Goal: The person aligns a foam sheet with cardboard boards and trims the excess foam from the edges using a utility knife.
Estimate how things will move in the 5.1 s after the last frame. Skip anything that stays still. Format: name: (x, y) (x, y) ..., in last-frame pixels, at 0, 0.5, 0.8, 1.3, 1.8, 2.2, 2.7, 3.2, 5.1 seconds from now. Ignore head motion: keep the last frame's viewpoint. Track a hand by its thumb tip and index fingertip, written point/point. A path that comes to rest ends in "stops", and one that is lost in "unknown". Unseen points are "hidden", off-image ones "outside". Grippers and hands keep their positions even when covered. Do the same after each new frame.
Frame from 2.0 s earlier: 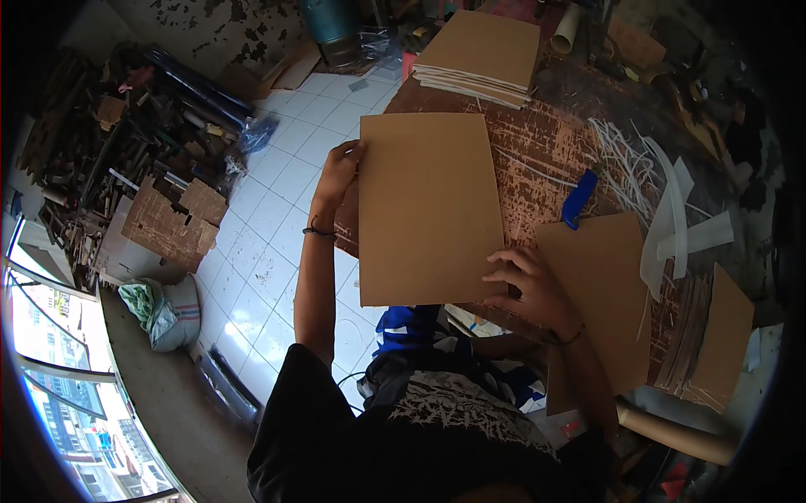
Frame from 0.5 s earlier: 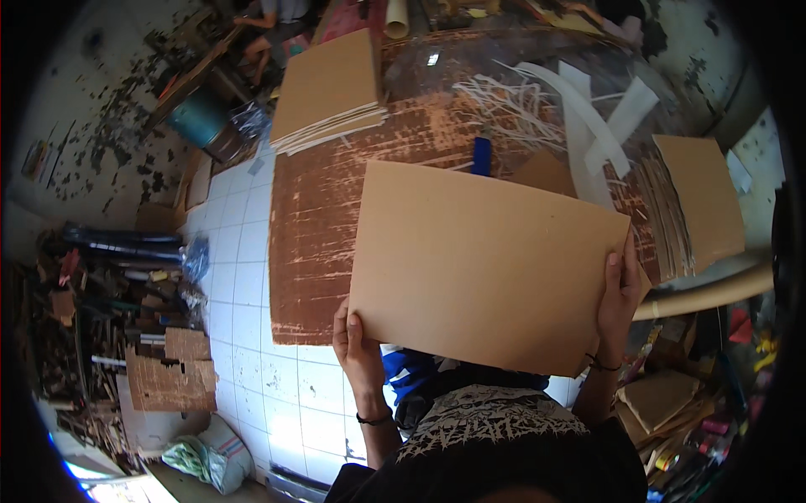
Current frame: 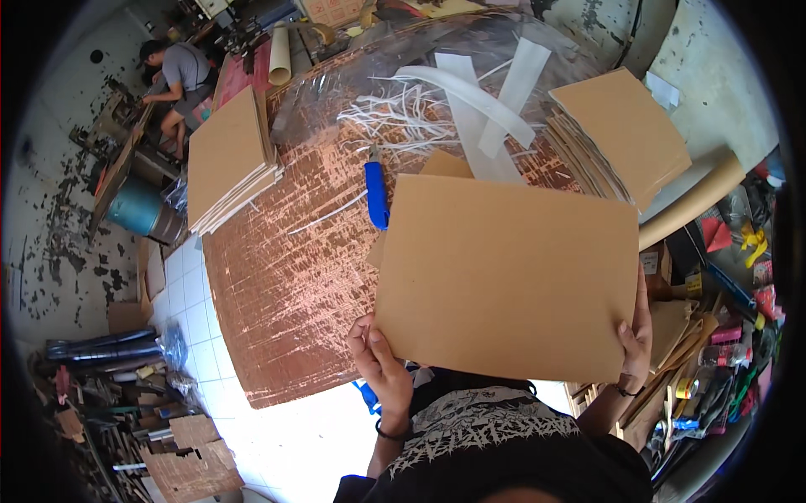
foam-backed cardboard sheet: (508, 277) (544, 191) (603, 157) (646, 124) (627, 135) (625, 125) (630, 117) (640, 117) (633, 129)
left hand: (375, 333)/(380, 317) (416, 319)/(385, 287) (483, 320)/(477, 281) (376, 335)/(380, 329) (350, 353)/(356, 350) (342, 347)/(349, 345) (354, 342)/(359, 339) (357, 341)/(359, 335) (295, 307)/(290, 293)
right hand: (617, 321)/(633, 264) (653, 339)/(642, 256) (660, 245)/(658, 212) (690, 165)/(679, 159) (664, 168)/(679, 170) (610, 168)/(618, 136) (622, 154)/(629, 129) (577, 95)/(571, 88) (616, 100)/(619, 95)

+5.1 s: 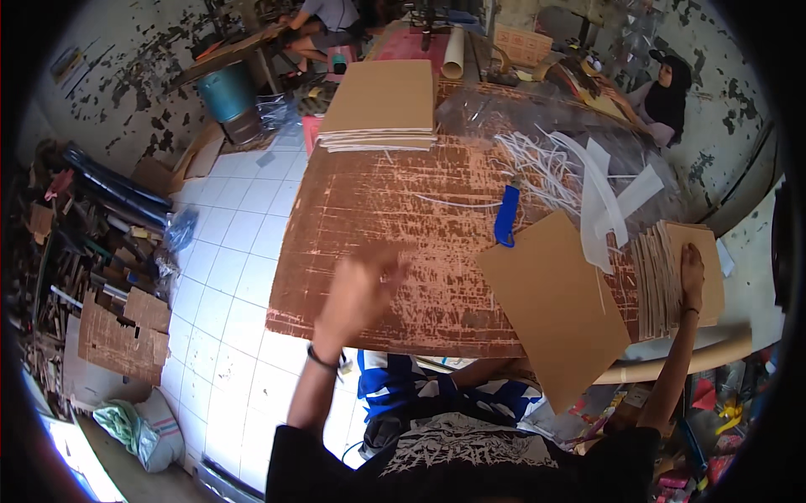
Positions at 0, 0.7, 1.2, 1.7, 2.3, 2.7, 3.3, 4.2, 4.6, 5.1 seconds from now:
foam-backed cardboard sheet: (382, 97) (378, 96) (371, 128) (399, 267) (401, 266) (401, 277) (406, 259) (435, 233) (464, 254) (424, 244)
left hand: (399, 258)/(403, 244) (363, 140)/(368, 123) (327, 184)/(342, 168) (415, 380)/(428, 359) (405, 372)/(425, 357) (353, 360)/(359, 356) (416, 363)/(392, 345) (400, 287)/(376, 260) (317, 255)/(326, 259) (288, 281)/(294, 274)
right hand: (686, 246)/(690, 243) (680, 251)/(687, 244) (678, 253)/(687, 244) (682, 256)/(688, 245) (686, 254)/(691, 245) (686, 252)/(690, 244) (685, 254)/(690, 246) (505, 335)/(506, 294) (590, 272)/(582, 254) (535, 296)/(531, 270)

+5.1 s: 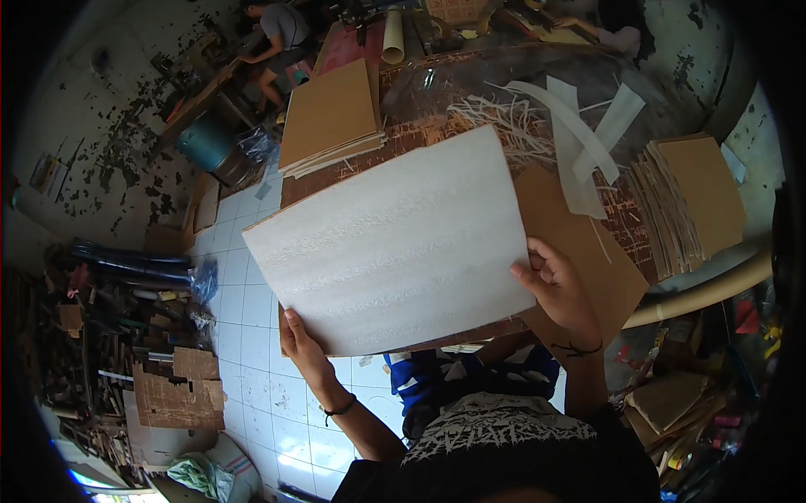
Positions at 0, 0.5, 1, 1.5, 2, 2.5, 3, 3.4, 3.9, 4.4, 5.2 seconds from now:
foam-backed cardboard sheet: (393, 245) (392, 233) (401, 251) (302, 265) (395, 336) (404, 327) (349, 263) (354, 264) (373, 294) (364, 280) (364, 275)
left hand: (286, 310)/(295, 301) (293, 311)/(300, 306) (301, 333)/(302, 314) (185, 368)/(167, 328) (255, 251)/(246, 239) (331, 394)/(338, 377) (230, 284)/(246, 265) (233, 260)/(253, 253) (344, 263)/(324, 238) (365, 205)/(337, 188) (353, 196)/(335, 181)
right hand: (514, 270)/(508, 242) (523, 254)/(512, 232) (550, 237)/(540, 226) (527, 267)/(534, 237) (475, 270)/(481, 269) (484, 258)/(490, 262) (489, 293)/(492, 291) (484, 307)/(482, 299) (454, 344)/(451, 317) (442, 324)/(447, 300) (413, 345)/(406, 331)

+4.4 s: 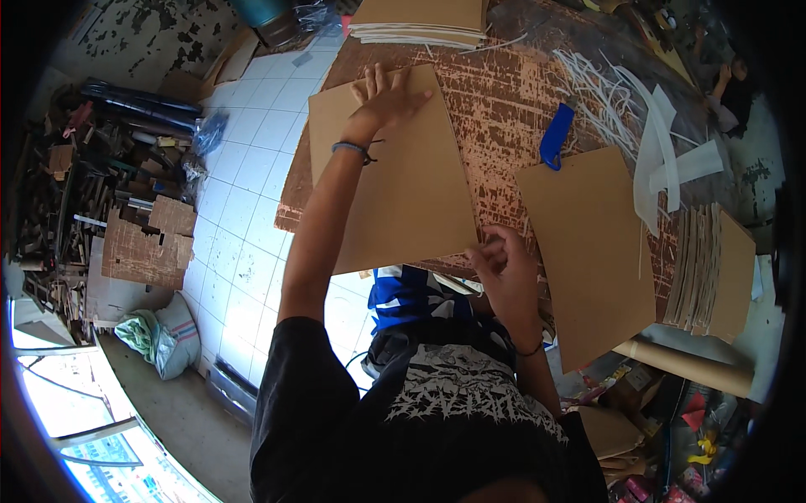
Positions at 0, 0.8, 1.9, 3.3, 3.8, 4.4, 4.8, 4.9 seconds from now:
blue utility knife: (555, 136) (555, 136) (555, 136) (559, 142) (503, 70) (486, 94) (482, 95) (479, 96)
left hand: (430, 97)/(404, 69) (420, 83)/(406, 61) (428, 99)/(404, 69) (436, 81)/(435, 74) stops
right hand: (470, 255)/(485, 232) (427, 264)/(427, 246) (466, 260)/(476, 232) (581, 138)/(561, 111) (468, 62)/(485, 60) (457, 80)/(463, 69) stops

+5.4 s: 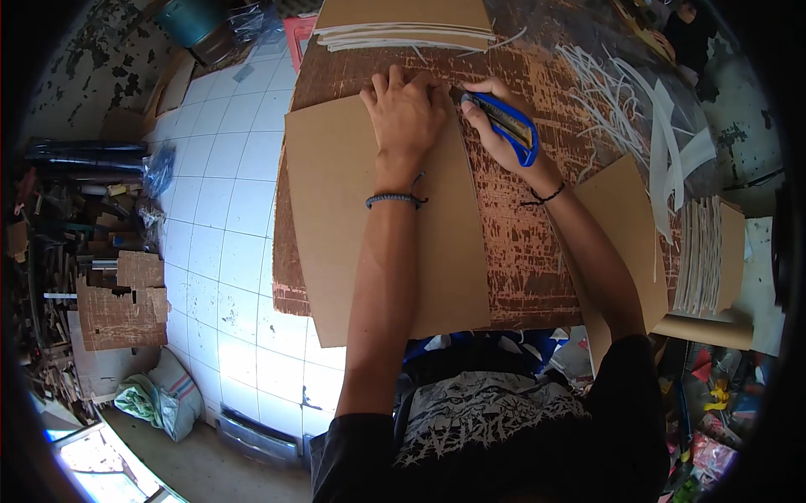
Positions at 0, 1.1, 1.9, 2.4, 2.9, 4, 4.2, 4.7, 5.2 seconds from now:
blue utility knife: (504, 124) (518, 188) (525, 230) (531, 273) (531, 299) (527, 119) (501, 107) (504, 118) (524, 187)
left hand: (434, 92)/(430, 83) (436, 84)/(427, 78) (456, 95)/(430, 78) (446, 92)/(425, 73) (444, 92)/(425, 75) (430, 85)/(425, 80) stops
right hand: (463, 103)/(467, 90) (477, 160)/(482, 142) (484, 201)/(490, 180) (492, 238)/(499, 213) (494, 269)/(502, 241) (485, 102)/(486, 86) (463, 89)/(465, 75) (463, 99)/(465, 86) (481, 164)/(484, 144)

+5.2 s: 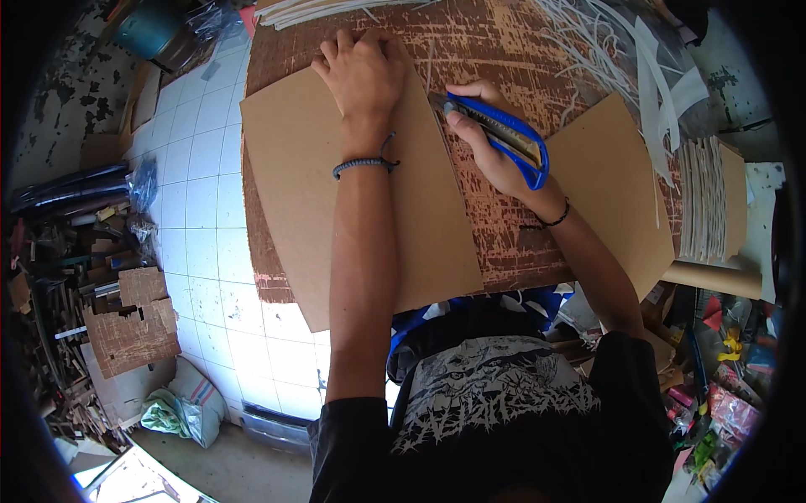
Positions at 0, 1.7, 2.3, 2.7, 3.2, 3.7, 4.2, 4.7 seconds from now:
blue utility knife: (501, 135) (497, 139) (499, 138) (510, 164) (497, 141) (522, 208) (532, 267) (530, 263)
right hand: (449, 115)/(450, 93) (443, 120)/(449, 92) (450, 118)/(455, 92) (457, 139)/(458, 112) (446, 120)/(451, 93) (471, 183)/(475, 153) (488, 246)/(495, 210) (489, 236)/(497, 197)

